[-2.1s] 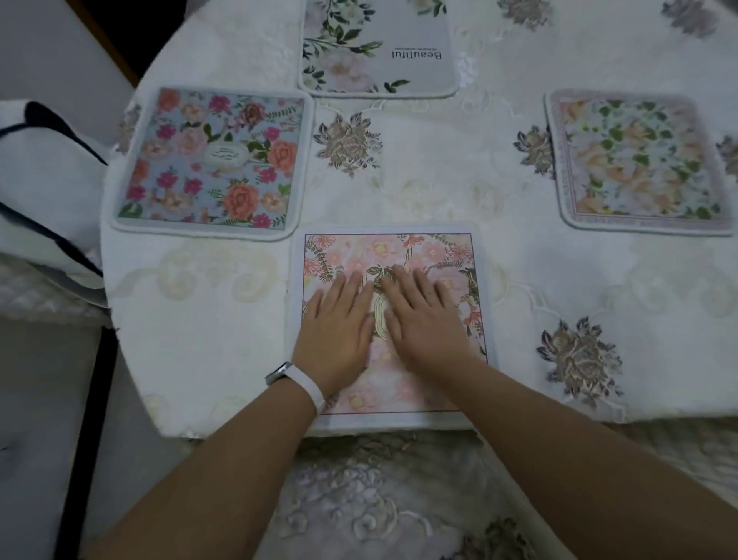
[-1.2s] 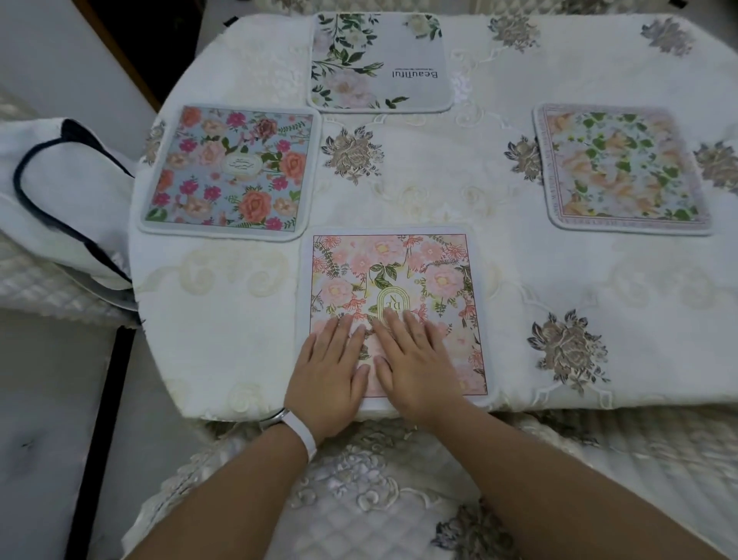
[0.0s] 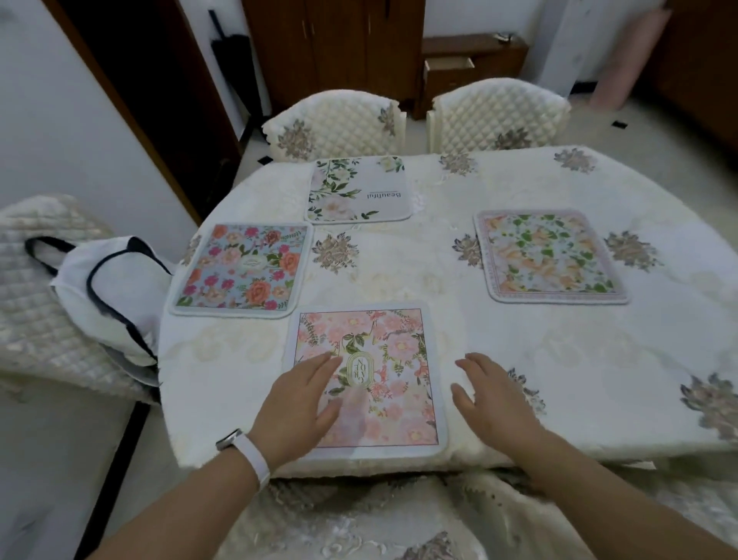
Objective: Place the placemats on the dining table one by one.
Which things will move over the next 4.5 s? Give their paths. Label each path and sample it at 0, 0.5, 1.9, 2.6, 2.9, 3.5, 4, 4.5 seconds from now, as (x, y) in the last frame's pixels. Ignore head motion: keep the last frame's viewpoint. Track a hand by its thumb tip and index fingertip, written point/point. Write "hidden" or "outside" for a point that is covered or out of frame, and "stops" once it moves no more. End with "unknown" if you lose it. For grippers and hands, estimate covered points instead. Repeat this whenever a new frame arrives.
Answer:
left hand: (341, 398)/(338, 360) (369, 380)/(367, 341) (710, 358)/(642, 308) (714, 342)/(661, 304) outside outside outside outside/(719, 147)
right hand: (455, 383)/(458, 360) (490, 366)/(488, 332) outside outside outside outside outside outside

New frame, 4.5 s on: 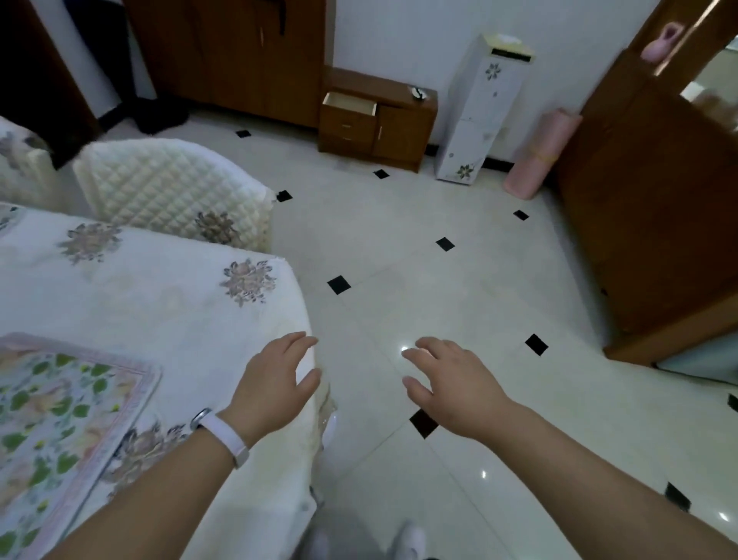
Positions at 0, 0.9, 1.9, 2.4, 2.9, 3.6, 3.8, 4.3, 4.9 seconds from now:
peach floral placemat with green leaves: (40, 433) (40, 433) (24, 441) (27, 418) (96, 309) (139, 281) stops
left hand: (317, 370)/(312, 344) (126, 471)/(80, 476) outside outside (60, 375)/(51, 369) (124, 336)/(114, 332) (130, 328)/(92, 345) (93, 282)/(72, 278) (64, 281)/(22, 287)
right hand: (407, 376)/(405, 349) (249, 336)/(227, 326) (83, 361)/(90, 351) (104, 339)/(92, 343) (164, 258)/(159, 261) (184, 241)/(182, 238) (176, 243)/(168, 235) (101, 277)/(77, 269) (77, 267)/(59, 255)

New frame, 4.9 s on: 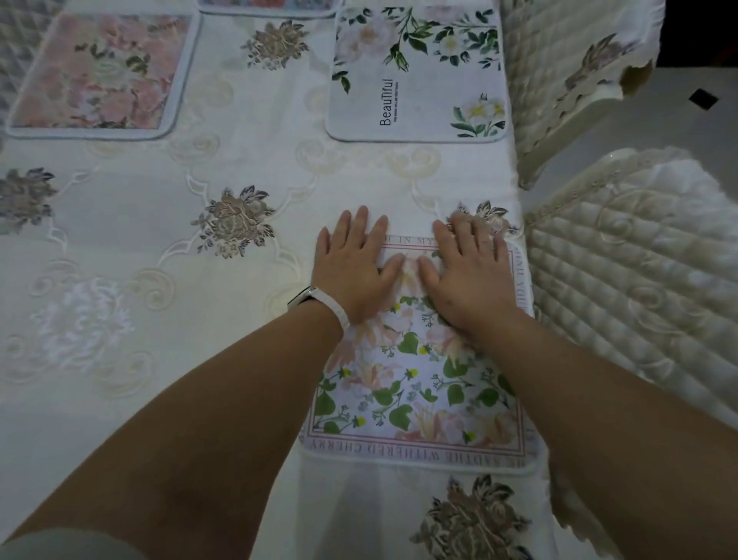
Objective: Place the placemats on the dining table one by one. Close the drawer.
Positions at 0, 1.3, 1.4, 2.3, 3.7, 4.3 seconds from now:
left hand: (398, 255)/(382, 214) (357, 387)/(329, 334) (362, 403)/(334, 349) (342, 510)/(323, 434) outside unknown
right hand: (425, 257)/(442, 219) (478, 389)/(510, 340) (472, 403)/(499, 353) (504, 482)/(517, 422) outside unknown

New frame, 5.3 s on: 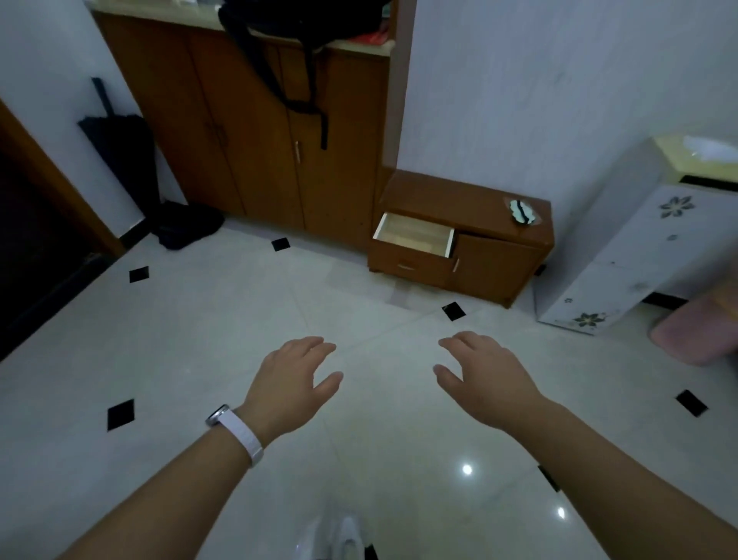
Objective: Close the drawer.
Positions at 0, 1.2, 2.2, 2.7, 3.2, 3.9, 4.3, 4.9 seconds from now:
left hand: (339, 372)/(331, 347) (392, 187)/(385, 186) (377, 199)/(378, 195) (387, 240)/(384, 234) (391, 244)/(389, 239) (393, 237)/(393, 228) (395, 230)/(398, 214) (396, 224)/(398, 206)
right hand: (436, 361)/(440, 335) (445, 191)/(447, 189) (427, 211)/(434, 210) (426, 251)/(434, 248) (426, 254)/(433, 249) (427, 246)/(435, 235) (429, 235)/(439, 222) (430, 229)/(440, 214)

